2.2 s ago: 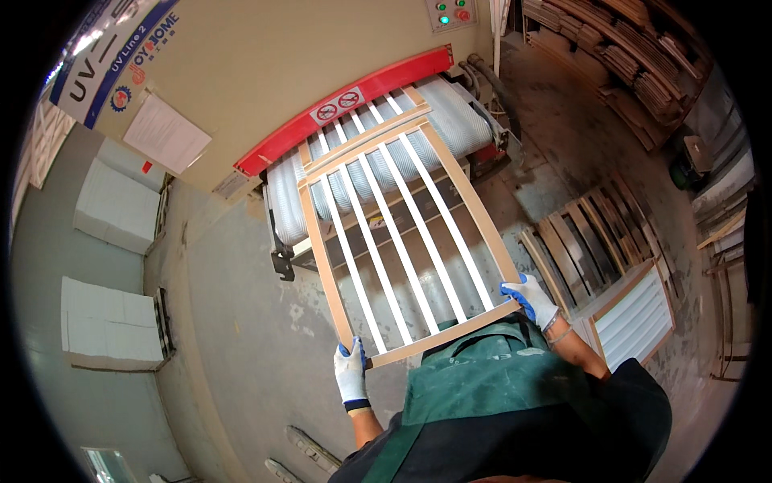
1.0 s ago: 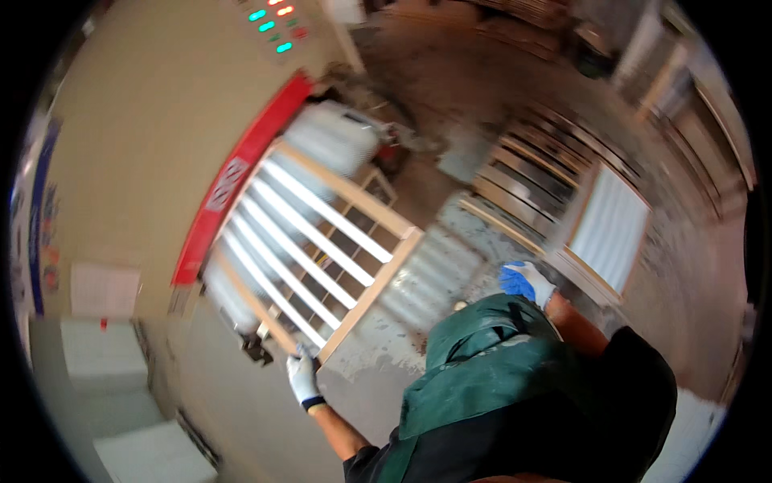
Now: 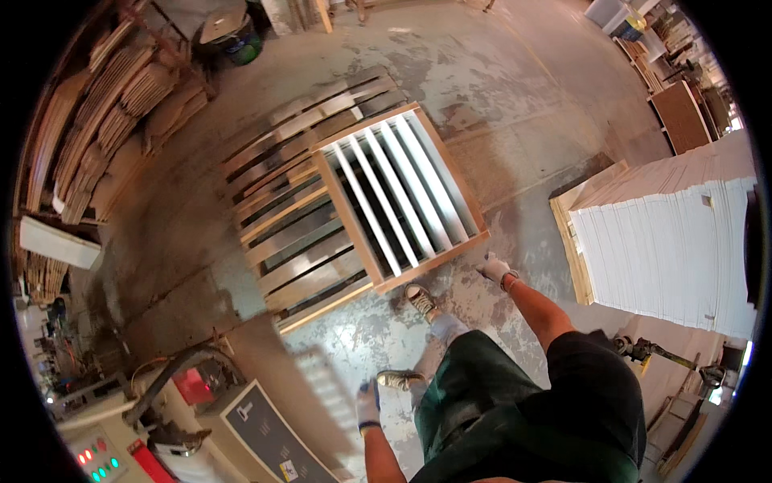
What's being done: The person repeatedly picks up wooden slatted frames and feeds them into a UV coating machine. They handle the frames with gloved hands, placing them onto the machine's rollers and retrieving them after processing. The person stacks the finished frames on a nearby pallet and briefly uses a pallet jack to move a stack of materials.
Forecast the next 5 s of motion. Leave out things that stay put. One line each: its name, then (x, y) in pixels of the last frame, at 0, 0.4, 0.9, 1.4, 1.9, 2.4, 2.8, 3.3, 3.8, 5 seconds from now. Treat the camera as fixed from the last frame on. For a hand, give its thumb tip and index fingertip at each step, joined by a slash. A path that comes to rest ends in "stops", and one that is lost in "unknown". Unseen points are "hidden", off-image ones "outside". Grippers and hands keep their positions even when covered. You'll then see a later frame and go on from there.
wooden frame with white slats: (401, 196) (395, 189) (399, 192) (335, 292) outside outside outside outside outside outside
wooden frame with white slats: hidden (398, 172) (386, 175) (292, 402) hidden hidden hidden hidden hidden hidden
left hand: (376, 390)/(372, 379) (389, 269)/(377, 273) (374, 277)/(365, 282) (354, 409)/(349, 409) outside outside outside outside outside outside
right hand: (475, 269)/(487, 258) (471, 226)/(483, 215) (479, 222)/(479, 218) (474, 278)/(472, 267) (325, 441)/(311, 425) (294, 476)/(289, 465) outside/(276, 478) outside/(265, 478) outside/(275, 480) (343, 477)/(341, 470)

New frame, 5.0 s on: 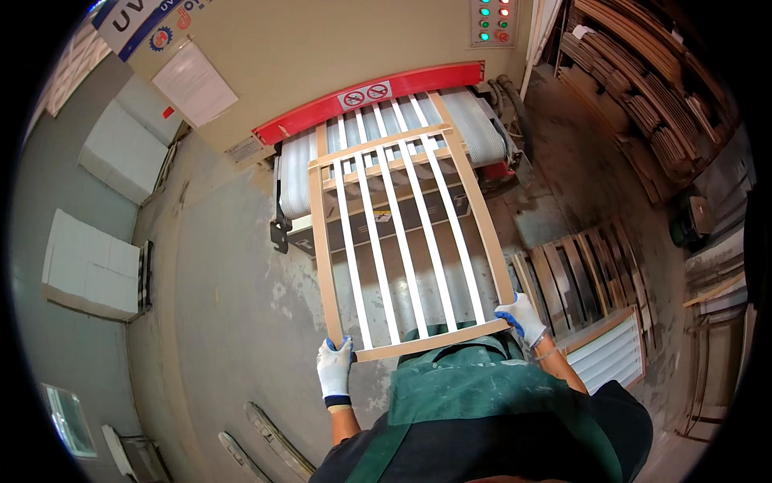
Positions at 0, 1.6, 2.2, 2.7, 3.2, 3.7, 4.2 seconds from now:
wooden frame with white slats: (404, 239) (404, 209) (398, 192) (357, 179) (354, 120) stops
wooden frame with white slats: (603, 356) (603, 356) (603, 356) (603, 356) (603, 356) (611, 372) (620, 376)
left hand: (349, 340)/(341, 347) (343, 309)/(331, 308) (334, 277)/(328, 273) (302, 266)/(300, 257) (496, 355)/(488, 354) (559, 360)/(553, 350) (573, 357)/(567, 352)
right hand: (497, 310)/(500, 309) (492, 265)/(490, 264) (525, 298)/(520, 296) (531, 401)/(527, 404) (534, 435)/(533, 440) (562, 418)/(564, 428) (569, 424)/(569, 427)

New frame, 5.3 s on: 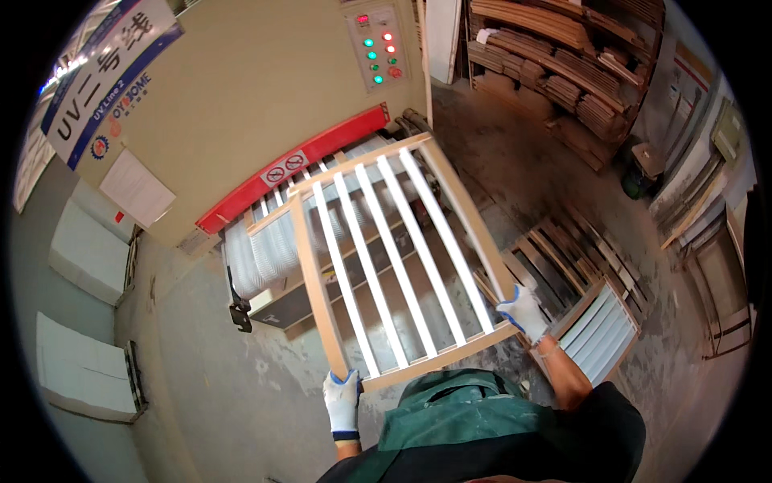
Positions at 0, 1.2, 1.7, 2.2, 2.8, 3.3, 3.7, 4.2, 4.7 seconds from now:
wooden frame with white slats: (398, 257) (317, 241) (322, 238) (327, 256) (333, 274) (334, 279) (336, 283) (331, 276) (324, 258)
wooden frame with white slats: (398, 262) (272, 235) (258, 183) stops
left hand: (356, 374)/(347, 372) (272, 319)/(289, 336) (271, 313)/(282, 322) (292, 343)/(298, 347) (309, 374)/(298, 374) (313, 382)/(305, 385) (314, 385)/(307, 390) (307, 373)/(299, 378) (298, 351)/(288, 358)
right hand: (498, 307)/(505, 295) (419, 246)/(419, 247) (410, 251)/(416, 251) (427, 278)/(430, 277) (439, 307)/(443, 304) (445, 319)/(448, 316) (444, 321)/(447, 317) (437, 302)/(440, 301) (418, 277)/(422, 278)

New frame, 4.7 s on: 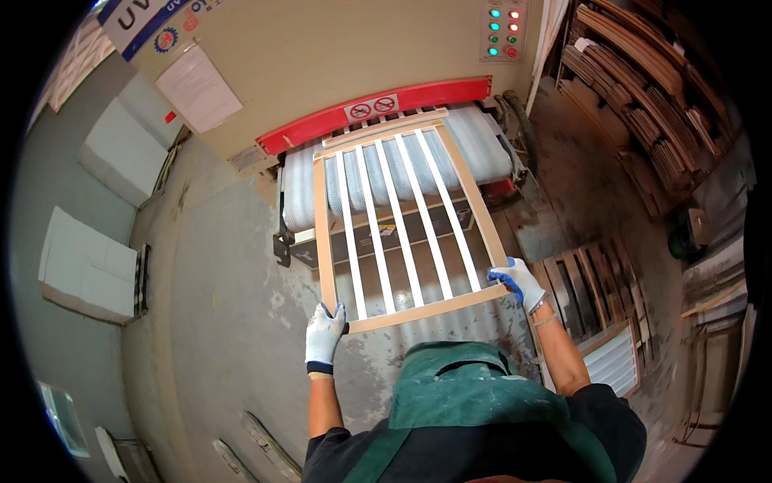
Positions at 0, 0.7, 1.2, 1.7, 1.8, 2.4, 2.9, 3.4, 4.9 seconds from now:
wooden frame with white slats: (402, 221) (411, 202) (438, 172) (438, 172) (438, 172) (438, 172) (438, 172) (438, 172) hidden
wooden frame with white slats: (603, 362) (603, 362) (603, 362) (603, 362) (603, 362) (602, 376) (617, 375) (575, 289) (409, 200)
wooden frame with white slats: hidden hidden hidden hidden hidden (629, 379) (653, 366) (668, 318) (416, 207)
left hand: (342, 310)/(329, 313) (337, 269)/(329, 279) (340, 308)/(342, 314) (525, 370)/(518, 358) (541, 369)/(535, 355) (552, 366)/(548, 358) (577, 359)/(568, 351) (476, 356)/(463, 352) (327, 269)/(334, 285)
right hand: (491, 271)/(493, 272) (534, 313)/(526, 313) (521, 442)/(514, 446) (545, 443)/(546, 451) (556, 436)/(556, 446) (564, 426)/(565, 431) (580, 439)/(581, 439) (591, 389)/(598, 380) (506, 236)/(502, 236)

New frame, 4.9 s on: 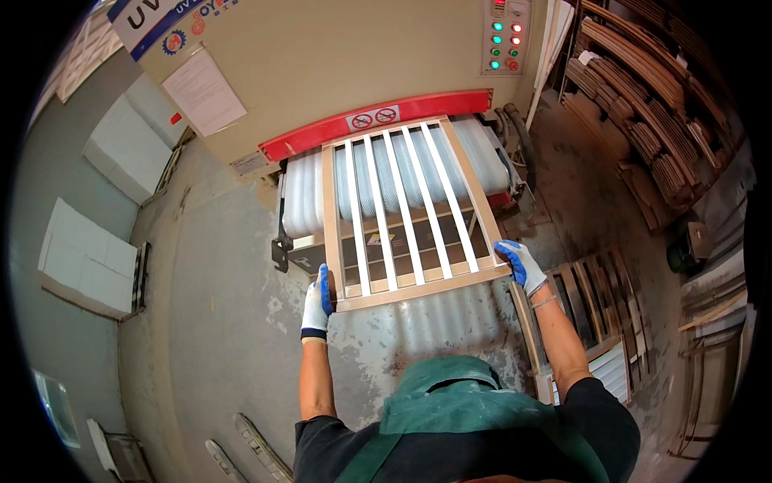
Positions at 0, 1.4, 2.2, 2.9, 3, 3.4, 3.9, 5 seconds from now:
wooden frame with white slats: (407, 208) (410, 264) (405, 268) (407, 252) (405, 247) (404, 230) (410, 210) hidden
wooden frame with white slats: (405, 204) (397, 158) (397, 158) (397, 158) (397, 158) (397, 158) hidden hidden
left hand: (326, 270)/(332, 287) (347, 354)/(338, 356) (344, 363)/(337, 368) (346, 340)/(333, 346) (346, 335)/(332, 339) (341, 321)/(339, 313) (340, 287)/(328, 290) (497, 383)/(486, 376)
right hand: (500, 244)/(496, 244) (498, 322)/(500, 319) (495, 334)/(499, 328) (496, 306)/(498, 305) (495, 298)/(497, 299) (488, 274)/(489, 276) (513, 277)/(509, 275) (544, 449)/(543, 455)

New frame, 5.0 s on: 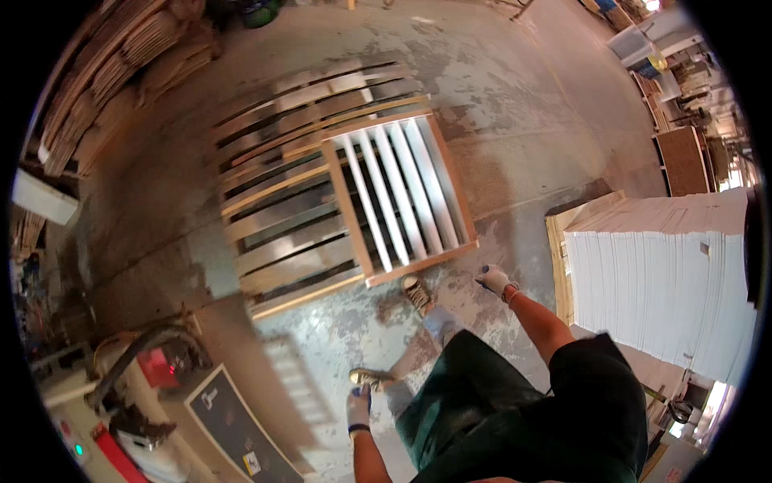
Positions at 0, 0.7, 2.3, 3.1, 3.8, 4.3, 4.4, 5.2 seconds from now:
wooden frame with white slats: (401, 196) (397, 190) outside outside outside outside outside outside
wooden frame with white slats: hidden (400, 184) outside hidden hidden hidden hidden hidden
left hand: (365, 386)/(358, 389) (373, 277)/(364, 281) outside outside outside outside outside outside
right hand: (474, 279)/(483, 273) (465, 241)/(474, 235) (257, 479)/(246, 465) outside/(214, 482) outside outside outside outside

